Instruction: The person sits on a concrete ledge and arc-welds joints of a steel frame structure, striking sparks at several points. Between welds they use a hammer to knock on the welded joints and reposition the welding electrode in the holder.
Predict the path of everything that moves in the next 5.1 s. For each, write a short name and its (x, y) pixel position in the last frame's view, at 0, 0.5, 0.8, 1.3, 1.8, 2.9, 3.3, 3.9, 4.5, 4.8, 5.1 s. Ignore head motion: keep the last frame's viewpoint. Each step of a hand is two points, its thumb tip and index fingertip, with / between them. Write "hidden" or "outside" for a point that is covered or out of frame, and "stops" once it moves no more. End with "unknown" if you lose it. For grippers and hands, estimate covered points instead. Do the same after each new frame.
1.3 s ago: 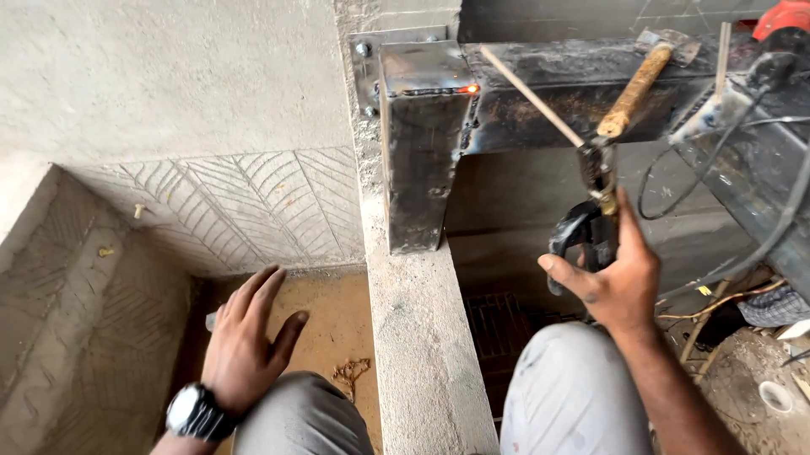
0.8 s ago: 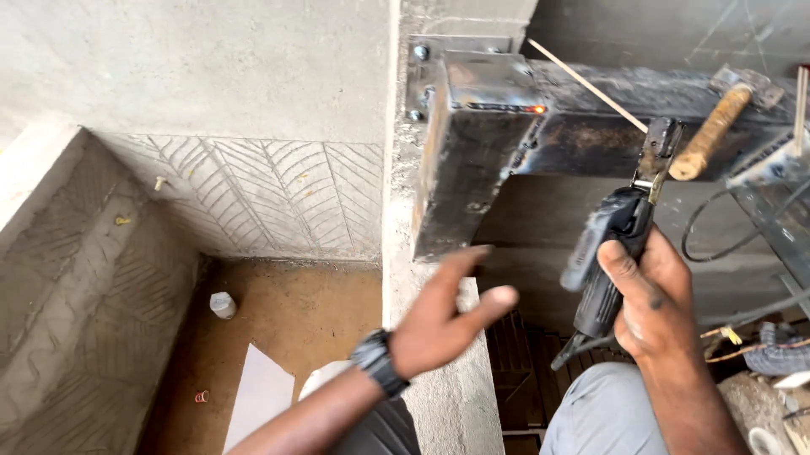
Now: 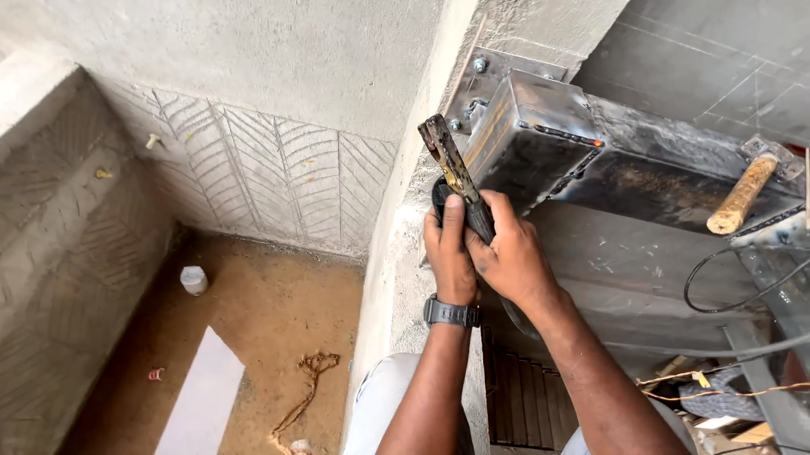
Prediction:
left hand: (452, 202)/(462, 204) (462, 208)/(474, 215) (462, 208)/(476, 215) (464, 208)/(478, 219) (465, 208)/(477, 216) (465, 207)/(475, 212) (465, 206)/(477, 213) stops
right hand: (466, 230)/(478, 196) (470, 236)/(489, 199) (472, 237)/(491, 200) (476, 240)/(495, 201) (476, 240)/(494, 201) (476, 237)/(492, 196) (472, 234)/(494, 198) stops

